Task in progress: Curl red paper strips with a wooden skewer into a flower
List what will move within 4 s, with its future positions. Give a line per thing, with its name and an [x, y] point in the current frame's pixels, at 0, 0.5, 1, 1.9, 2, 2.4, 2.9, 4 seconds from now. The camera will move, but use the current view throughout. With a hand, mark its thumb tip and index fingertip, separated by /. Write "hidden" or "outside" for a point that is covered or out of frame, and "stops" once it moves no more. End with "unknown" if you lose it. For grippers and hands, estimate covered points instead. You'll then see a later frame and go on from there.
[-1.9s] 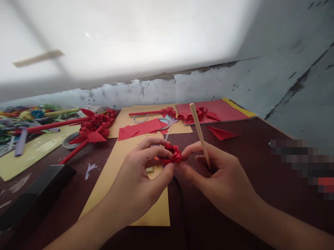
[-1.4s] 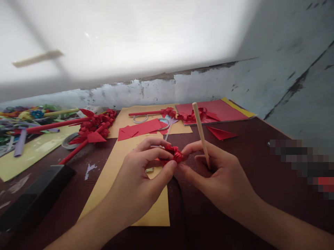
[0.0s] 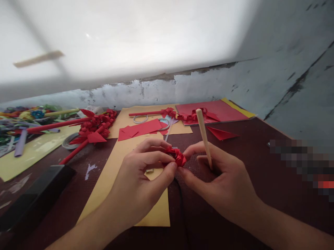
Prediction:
wooden skewer: [206, 140] [206, 140] [203, 138] [206, 134] [206, 133] [206, 132] [205, 135] [203, 137]
left hand: [176, 162]/[183, 168] [174, 162]/[184, 167] [172, 167]/[183, 163] [169, 164]/[178, 163] [169, 164]/[179, 164] [170, 163]/[179, 163] [172, 161]/[176, 163] [174, 160]/[179, 169]
right hand: [179, 167]/[184, 160] [179, 168]/[184, 160] [178, 164]/[182, 155] [180, 154]/[182, 152] [181, 155]/[185, 152] [181, 155]/[187, 158] [182, 159]/[185, 161] [181, 160]/[182, 163]

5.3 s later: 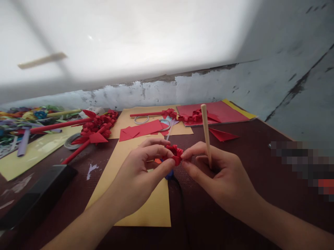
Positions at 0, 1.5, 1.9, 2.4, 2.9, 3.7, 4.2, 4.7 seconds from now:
wooden skewer: [207, 138] [204, 138] [202, 140] [199, 143] [198, 151] [217, 147] [221, 146] [223, 146]
curled red paper strip flower: [174, 154] [176, 153] [176, 154] [176, 154] [175, 154] [172, 157] [160, 159] [163, 162]
left hand: [175, 159]/[179, 166] [173, 162]/[180, 160] [173, 163]/[172, 175] [172, 163]/[173, 174] [172, 167]/[174, 180] [169, 164]/[167, 161] [161, 161]/[168, 162] [161, 165]/[172, 165]
right hand: [183, 160]/[182, 162] [182, 161]/[185, 165] [181, 162]/[184, 168] [181, 163]/[183, 169] [180, 166]/[179, 170] [195, 141]/[189, 156] [187, 147]/[187, 155] [187, 146]/[188, 154]

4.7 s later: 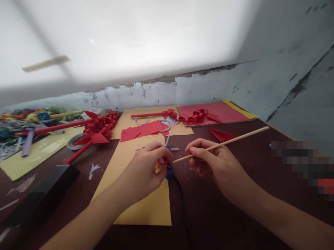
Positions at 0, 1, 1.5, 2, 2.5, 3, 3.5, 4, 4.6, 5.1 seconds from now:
wooden skewer: [221, 145] [216, 146] [213, 147] [212, 146] [211, 146] [200, 141] [195, 142] stops
curled red paper strip flower: [163, 162] [158, 167] [157, 167] [160, 160] [164, 160] [165, 161] [165, 162] [165, 162] [165, 164] [166, 166]
left hand: [161, 165]/[172, 164] [151, 179]/[164, 161] [155, 175]/[165, 167] [162, 173]/[171, 159] [169, 171]/[175, 158] [171, 169]/[175, 158] [172, 174]/[179, 159] [173, 172]/[180, 159] [176, 178]/[179, 165] [178, 182]/[180, 170]
right hand: [186, 146]/[187, 153] [183, 148]/[184, 154] [182, 150]/[183, 156] [186, 149]/[184, 157] [187, 144]/[190, 160] [191, 149]/[189, 156] [182, 153]/[180, 161] stops

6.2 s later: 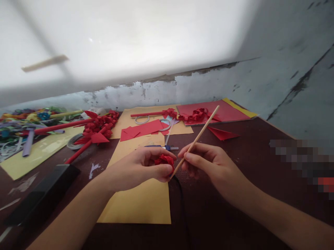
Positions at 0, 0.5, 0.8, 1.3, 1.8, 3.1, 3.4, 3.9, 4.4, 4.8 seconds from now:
wooden skewer: [195, 142] [195, 142] [194, 144] [190, 147] [193, 145] [201, 148] [206, 144] [209, 144] [216, 145] [215, 150]
curled red paper strip flower: [164, 163] [164, 165] [164, 166] [164, 166] [161, 165] [160, 158] [161, 151] [163, 145] stops
left hand: [175, 168]/[183, 160] [174, 167]/[183, 160] [172, 168]/[182, 162] [170, 177]/[179, 176] [171, 178]/[178, 171] [170, 171]/[174, 151] [170, 160]/[162, 136] [162, 153]/[167, 155] [163, 153]/[166, 153] [163, 156]/[166, 156]
right hand: [182, 152]/[179, 159] [182, 152]/[179, 159] [181, 153]/[179, 158] [177, 155]/[177, 158] [179, 152]/[178, 156] [184, 146]/[181, 164] [186, 143]/[183, 160] [187, 141]/[182, 156] [189, 142]/[184, 159] [188, 146]/[187, 165]

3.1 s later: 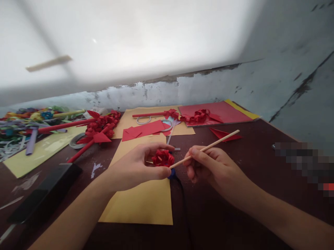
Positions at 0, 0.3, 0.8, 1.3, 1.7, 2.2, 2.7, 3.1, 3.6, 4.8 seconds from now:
wooden skewer: [205, 149] [210, 146] [213, 146] [220, 147] [219, 152] [214, 144] [204, 159] [207, 159] [214, 155] [217, 158]
curled red paper strip flower: [163, 159] [165, 152] [166, 146] [167, 146] [168, 147] [163, 144] [166, 148] [168, 150] [166, 149] [173, 155]
left hand: [173, 172]/[177, 152] [173, 162]/[165, 137] [165, 154]/[170, 156] [166, 154]/[170, 154] [166, 157]/[170, 157] [164, 154]/[166, 153] [165, 156]/[167, 157] [172, 159]/[171, 161] [171, 157]/[171, 158] [171, 163]/[175, 159]
right hand: [188, 147]/[184, 165] [190, 144]/[187, 161] [191, 142]/[185, 157] [192, 143]/[187, 160] [192, 147]/[190, 166] [185, 150]/[188, 173] [181, 160]/[178, 159] [182, 160]/[178, 157] [185, 159]/[173, 155] [197, 161]/[189, 159]

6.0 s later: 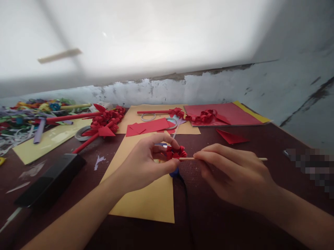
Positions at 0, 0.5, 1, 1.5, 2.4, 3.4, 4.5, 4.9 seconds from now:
wooden skewer: [220, 159] [225, 165] [225, 168] [229, 166] [232, 166] [231, 167] [230, 166] [229, 164]
curled red paper strip flower: [176, 153] [180, 158] [179, 158] [181, 162] [181, 160] [182, 163] [184, 160] [185, 161]
left hand: [182, 161]/[180, 151] [182, 168]/[181, 165] [182, 168]/[182, 167] [187, 172]/[184, 162] [187, 167]/[184, 163] [178, 164]/[181, 169] [187, 173]/[190, 151] [186, 172]/[190, 151]
right hand: [201, 161]/[196, 159] [195, 165]/[197, 166] [200, 169]/[184, 164] [204, 168]/[188, 161] [205, 166]/[188, 164] [206, 171]/[187, 170] [210, 165]/[192, 163] [211, 164]/[191, 156]

